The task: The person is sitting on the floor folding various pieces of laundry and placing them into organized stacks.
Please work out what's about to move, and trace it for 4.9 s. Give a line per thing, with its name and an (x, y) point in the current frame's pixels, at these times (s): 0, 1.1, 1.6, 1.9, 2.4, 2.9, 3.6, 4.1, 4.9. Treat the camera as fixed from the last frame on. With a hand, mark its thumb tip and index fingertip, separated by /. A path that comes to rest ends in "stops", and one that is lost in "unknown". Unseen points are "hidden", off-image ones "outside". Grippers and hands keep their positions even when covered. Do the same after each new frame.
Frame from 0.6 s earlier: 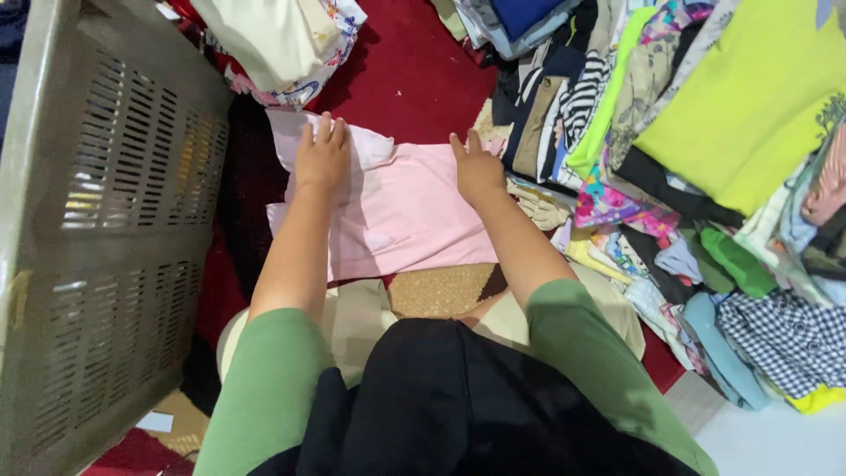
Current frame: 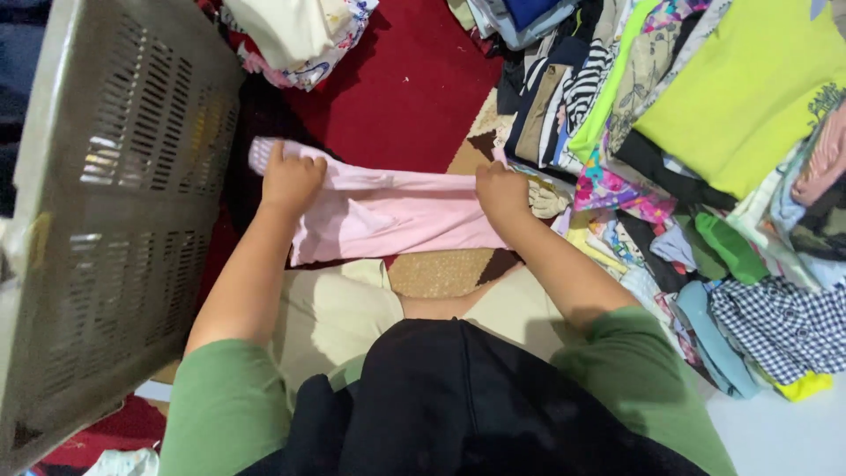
light pink shirt with orange-slice print: (393, 212) (386, 221) (400, 249) (407, 231) (411, 222) (735, 352) outside (844, 365) (787, 371)
left hand: (311, 170)/(314, 169) (358, 275)/(350, 267) (360, 269)/(353, 263) (361, 269)/(354, 261) (370, 268)/(358, 263) (363, 269)/(352, 267) (363, 269)/(349, 264) (365, 270)/(352, 266) (358, 272)/(352, 261)
right hand: (486, 182)/(489, 181) (493, 202)/(503, 185) (433, 218)/(448, 189) (443, 213)/(466, 193) (438, 218)/(449, 198) (762, 339)/(768, 311) outside (782, 275)/(818, 268) (499, 304)/(529, 269)

